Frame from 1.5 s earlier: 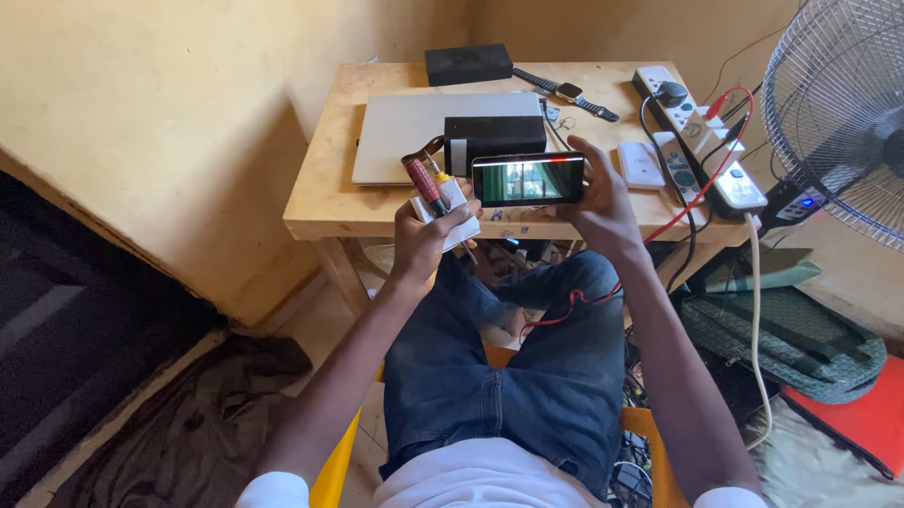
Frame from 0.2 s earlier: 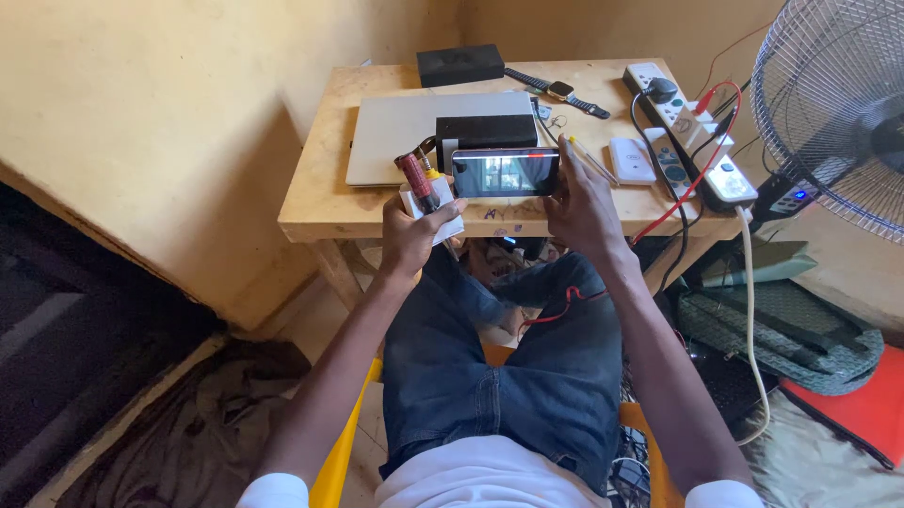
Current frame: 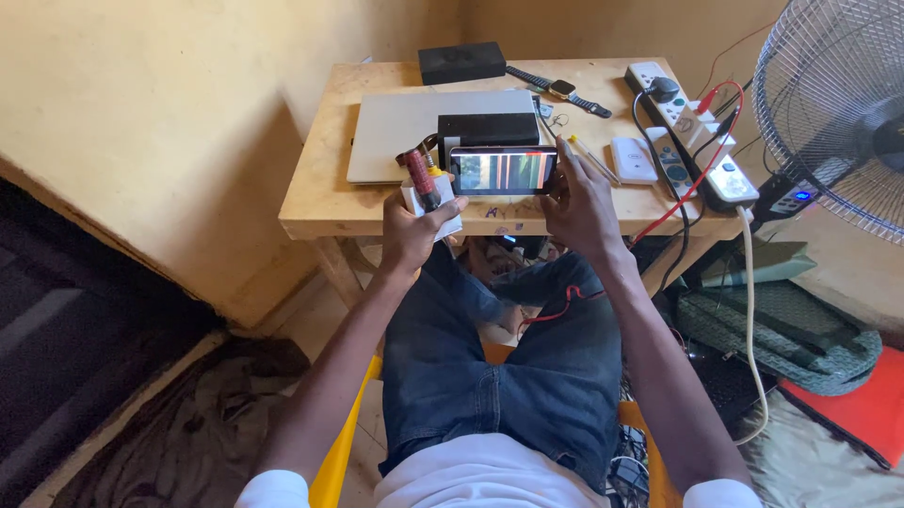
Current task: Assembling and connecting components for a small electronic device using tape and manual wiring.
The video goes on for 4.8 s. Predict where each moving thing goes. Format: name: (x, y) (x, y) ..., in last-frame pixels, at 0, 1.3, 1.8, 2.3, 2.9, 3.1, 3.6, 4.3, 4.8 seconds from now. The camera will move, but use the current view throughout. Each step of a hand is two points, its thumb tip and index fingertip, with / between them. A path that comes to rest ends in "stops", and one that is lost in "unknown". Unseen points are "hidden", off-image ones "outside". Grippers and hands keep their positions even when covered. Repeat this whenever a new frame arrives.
white device casing with red battery and wiring: (429, 193) (432, 196) (430, 196) (427, 197) (423, 200) (422, 201) (421, 203) (469, 254) (500, 292)
left hand: (466, 201)/(448, 179) (468, 201)/(450, 180) (463, 203)/(445, 185) (463, 203)/(445, 183) (460, 203)/(441, 185) (461, 206)/(441, 186) (460, 206)/(438, 187) (500, 264)/(484, 250) (531, 317)/(513, 303)
right hand: (542, 195)/(561, 136) (552, 196)/(557, 139) (547, 206)/(552, 137) (546, 201)/(556, 137) (545, 198)/(540, 157) (544, 198)/(542, 156) (545, 198)/(545, 159) (525, 245)/(515, 210) (505, 279)/(508, 245)

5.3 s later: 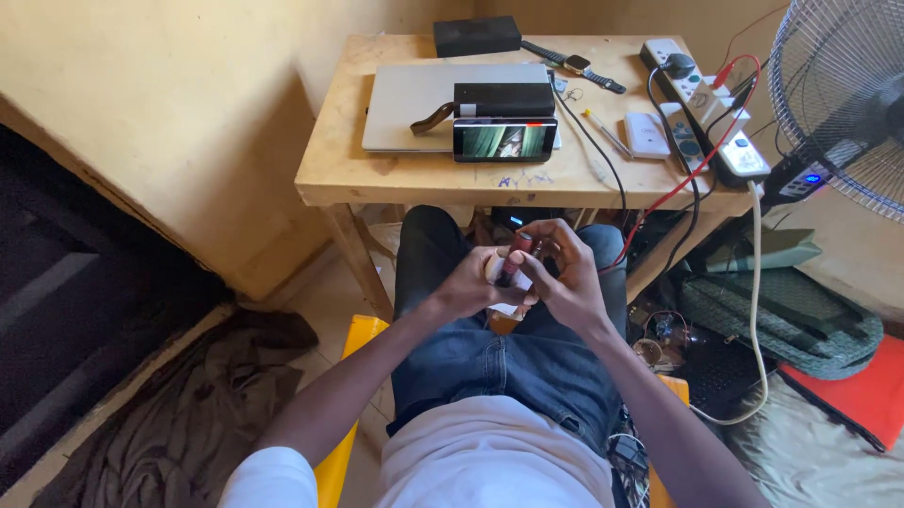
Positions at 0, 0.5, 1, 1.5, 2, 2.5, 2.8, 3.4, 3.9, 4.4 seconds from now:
left hand: (536, 304)/(523, 282) (529, 299)/(520, 275) stops
right hand: (515, 252)/(518, 229) (507, 259)/(525, 248) (512, 268)/(531, 258) (512, 263)/(530, 255) (515, 255)/(529, 246) (518, 254)/(532, 244) (518, 254)/(530, 241) (516, 253)/(525, 241) (515, 252)/(526, 239) (520, 250)/(534, 240)

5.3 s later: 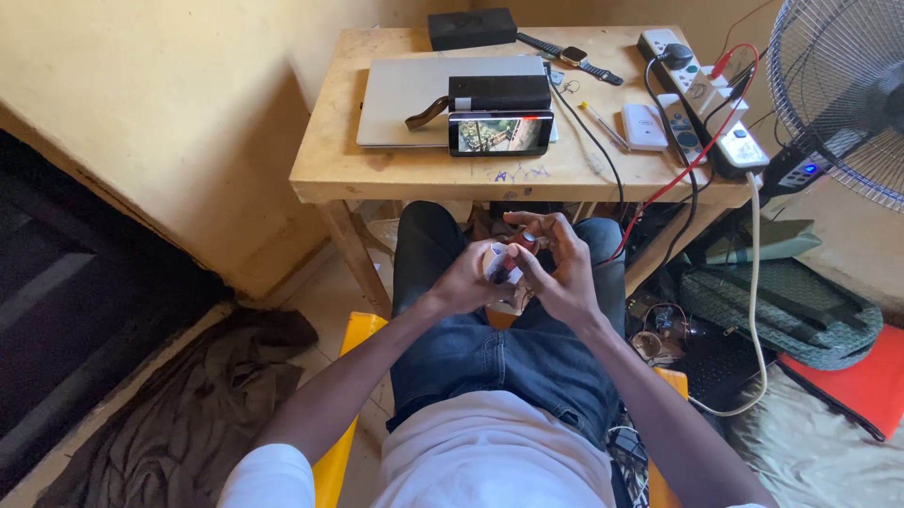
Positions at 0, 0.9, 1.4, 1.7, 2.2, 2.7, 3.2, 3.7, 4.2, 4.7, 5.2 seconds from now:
left hand: (517, 294)/(514, 273) (526, 290)/(513, 274) (528, 292)/(517, 274) (527, 293)/(514, 275) (532, 296)/(517, 277) (533, 295)/(509, 282) (532, 291)/(511, 280) (534, 289)/(513, 282) (528, 290)/(529, 257) (535, 304)/(534, 255) (532, 295)/(529, 256)
right hand: (510, 245)/(522, 236) (508, 247)/(515, 233) (513, 246)/(518, 229) (508, 251)/(512, 233) (503, 254)/(507, 234) (504, 256)/(505, 236) (510, 251)/(502, 236) (510, 252)/(504, 238) (508, 256)/(521, 244) (515, 246)/(525, 239) (511, 251)/(510, 239)

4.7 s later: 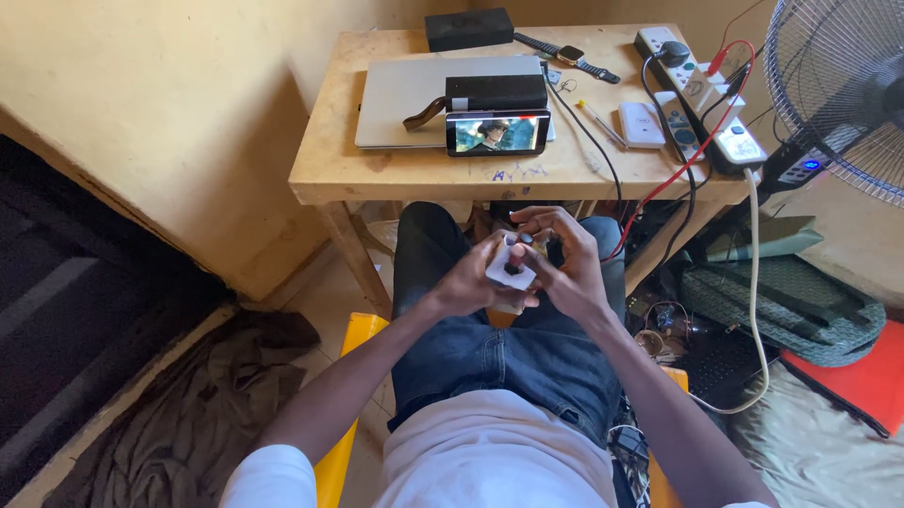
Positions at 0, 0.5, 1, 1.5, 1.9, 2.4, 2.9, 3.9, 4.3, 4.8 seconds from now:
left hand: (533, 302)/(531, 253) (530, 293)/(526, 255) (531, 293)/(523, 261) (531, 294)/(519, 265) (530, 291)/(517, 261) (525, 285)/(521, 257) (523, 288)/(520, 262) (521, 286)/(523, 259) (514, 284)/(520, 258) (515, 282)/(522, 255)
right hand: (512, 244)/(521, 237) (507, 250)/(507, 237) (510, 248)/(500, 237) (507, 250)/(506, 237) (505, 252)/(508, 238) (503, 255)/(508, 239) (499, 259)/(512, 247) (509, 253)/(504, 240) stops

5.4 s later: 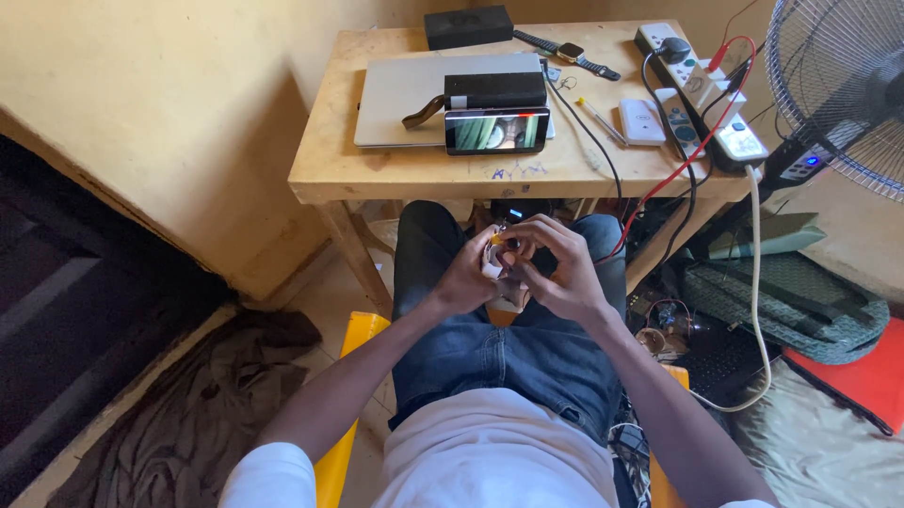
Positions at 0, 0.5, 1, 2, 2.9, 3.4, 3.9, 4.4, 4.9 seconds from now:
left hand: (504, 282)/(520, 252) (505, 284)/(517, 255) (504, 282)/(517, 254) (507, 283)/(519, 252) (506, 278)/(517, 251) (508, 281)/(514, 254) (510, 275)/(514, 254) (510, 273)/(512, 258) (521, 262)/(512, 261)
right hand: (509, 252)/(497, 233) (506, 253)/(497, 236) (506, 252)/(495, 236) (502, 258)/(499, 234) (507, 257)/(499, 234) (501, 258)/(499, 239) (499, 263)/(498, 242) (502, 264)/(499, 246) (501, 265)/(495, 256)

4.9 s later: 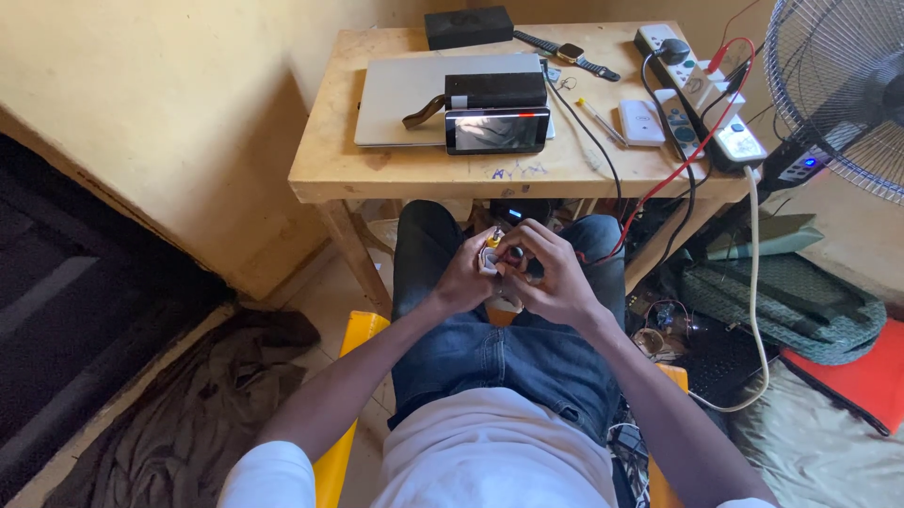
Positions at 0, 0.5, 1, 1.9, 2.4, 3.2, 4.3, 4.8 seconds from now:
white device casing with red battery and wiring: (492, 254) (492, 255) (469, 248) stops
left hand: (521, 262)/(513, 261) (522, 268)/(520, 253) (503, 258)/(482, 227) (495, 253)/(484, 236) stops
right hand: (502, 265)/(496, 256) (501, 266)/(491, 243) (508, 258)/(499, 253) (496, 298)/(488, 291) stops

